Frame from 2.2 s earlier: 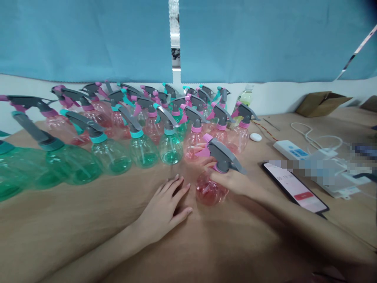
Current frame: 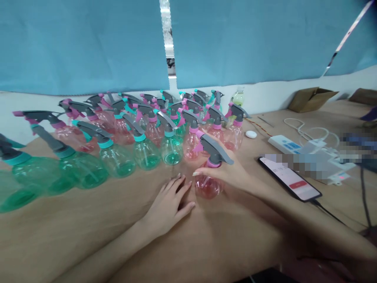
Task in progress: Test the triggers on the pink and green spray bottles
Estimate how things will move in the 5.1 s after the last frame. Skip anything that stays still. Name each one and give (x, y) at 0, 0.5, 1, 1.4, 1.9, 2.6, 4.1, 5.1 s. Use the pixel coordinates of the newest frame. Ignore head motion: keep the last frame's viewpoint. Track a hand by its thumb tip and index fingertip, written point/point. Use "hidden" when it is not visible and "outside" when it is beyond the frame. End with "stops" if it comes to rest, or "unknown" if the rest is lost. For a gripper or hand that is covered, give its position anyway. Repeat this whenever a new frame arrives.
pink spray bottle: (210, 175) (214, 173) (286, 131) (256, 127) (253, 131) stops
green spray bottle: hidden hidden hidden hidden hidden hidden (1, 198) (138, 234)
left hand: (194, 204)/(191, 183) (193, 202)/(191, 182) (219, 200)/(221, 184) (248, 192)/(252, 179) (286, 196)/(279, 173) (285, 202)/(283, 178) outside (165, 251)/(135, 210)
right hand: (196, 172)/(197, 154) (209, 186)/(213, 166) (280, 138)/(286, 125) (252, 128)/(255, 119) (266, 131)/(272, 118) (272, 168)/(273, 157) (32, 233)/(29, 220) (112, 228)/(117, 194)

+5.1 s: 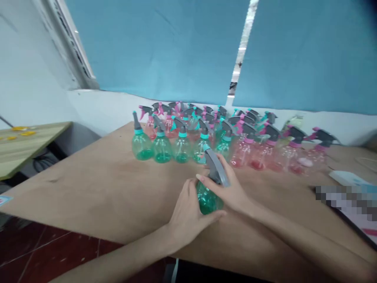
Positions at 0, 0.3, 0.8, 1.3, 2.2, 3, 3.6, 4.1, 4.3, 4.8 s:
green spray bottle: (210, 191) (251, 197) (272, 186) (268, 182) (264, 181) (265, 181) (266, 180) (268, 177) stops
left hand: (223, 214)/(203, 178) (261, 229)/(243, 185) (252, 209)/(244, 178) (242, 209)/(239, 182) (240, 209)/(240, 184) (241, 204)/(240, 184) unknown
right hand: (201, 178)/(204, 159) (248, 183)/(238, 165) (272, 175)/(265, 164) (266, 171)/(257, 160) (259, 171)/(249, 157) (261, 170)/(248, 160) (263, 171)/(257, 168) (267, 169)/(264, 167) (267, 171)/(263, 161) (265, 167)/(251, 157)

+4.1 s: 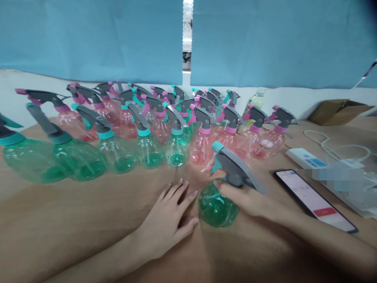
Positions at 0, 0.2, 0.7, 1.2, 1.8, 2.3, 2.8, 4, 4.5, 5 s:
right hand: (219, 184)/(214, 183) (220, 185)/(213, 172) (216, 181)/(199, 167) (215, 183)/(197, 155) (214, 182)/(202, 158) (210, 182)/(204, 180) (208, 181)/(201, 158) (219, 184)/(210, 172) (215, 182)/(202, 157) (214, 180)/(207, 169)

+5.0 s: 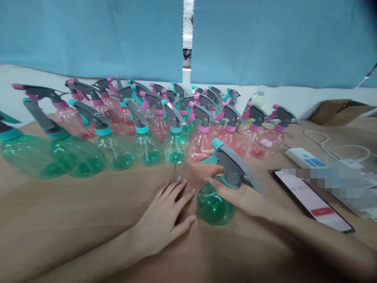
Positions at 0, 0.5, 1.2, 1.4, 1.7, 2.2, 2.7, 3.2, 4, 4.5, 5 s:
right hand: (211, 178)/(204, 167) (210, 178)/(207, 179) (211, 178)/(206, 175) (211, 178)/(204, 173) (210, 178)/(203, 159) (209, 179)/(202, 159) (211, 179)/(203, 160) (212, 182)/(210, 170) (210, 180)/(203, 155) (209, 180)/(202, 151) (210, 180)/(203, 163)

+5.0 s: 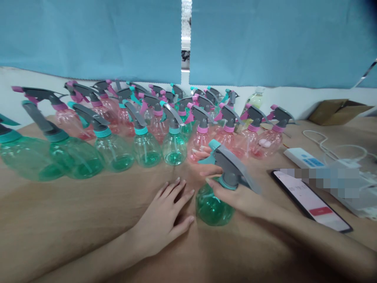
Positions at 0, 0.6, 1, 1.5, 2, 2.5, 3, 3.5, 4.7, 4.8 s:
green spray bottle: (216, 198) (216, 198) (217, 198) (217, 198) (219, 198) (220, 200) (217, 202) (177, 218) outside outside
right hand: (209, 181)/(202, 164) (208, 179)/(199, 158) (208, 180)/(200, 156) (212, 181)/(204, 169) (211, 178)/(201, 165) (209, 181)/(202, 153) (211, 178)/(209, 162) (186, 185)/(179, 174) outside/(2, 163) outside/(16, 157)

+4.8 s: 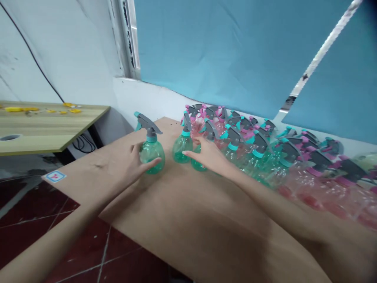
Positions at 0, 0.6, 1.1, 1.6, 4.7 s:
green spray bottle: (152, 153) (164, 139) stops
green spray bottle: (183, 146) (183, 147) (183, 147) (187, 170) (345, 228)
left hand: (159, 157)/(147, 144) (170, 144)/(162, 132) (170, 145)/(156, 130) (183, 187)/(175, 160) (297, 238)/(292, 213)
right hand: (186, 152)/(192, 138) (177, 143)/(188, 136) (178, 143)/(187, 134) (187, 178)/(185, 159) (340, 210)/(331, 183)

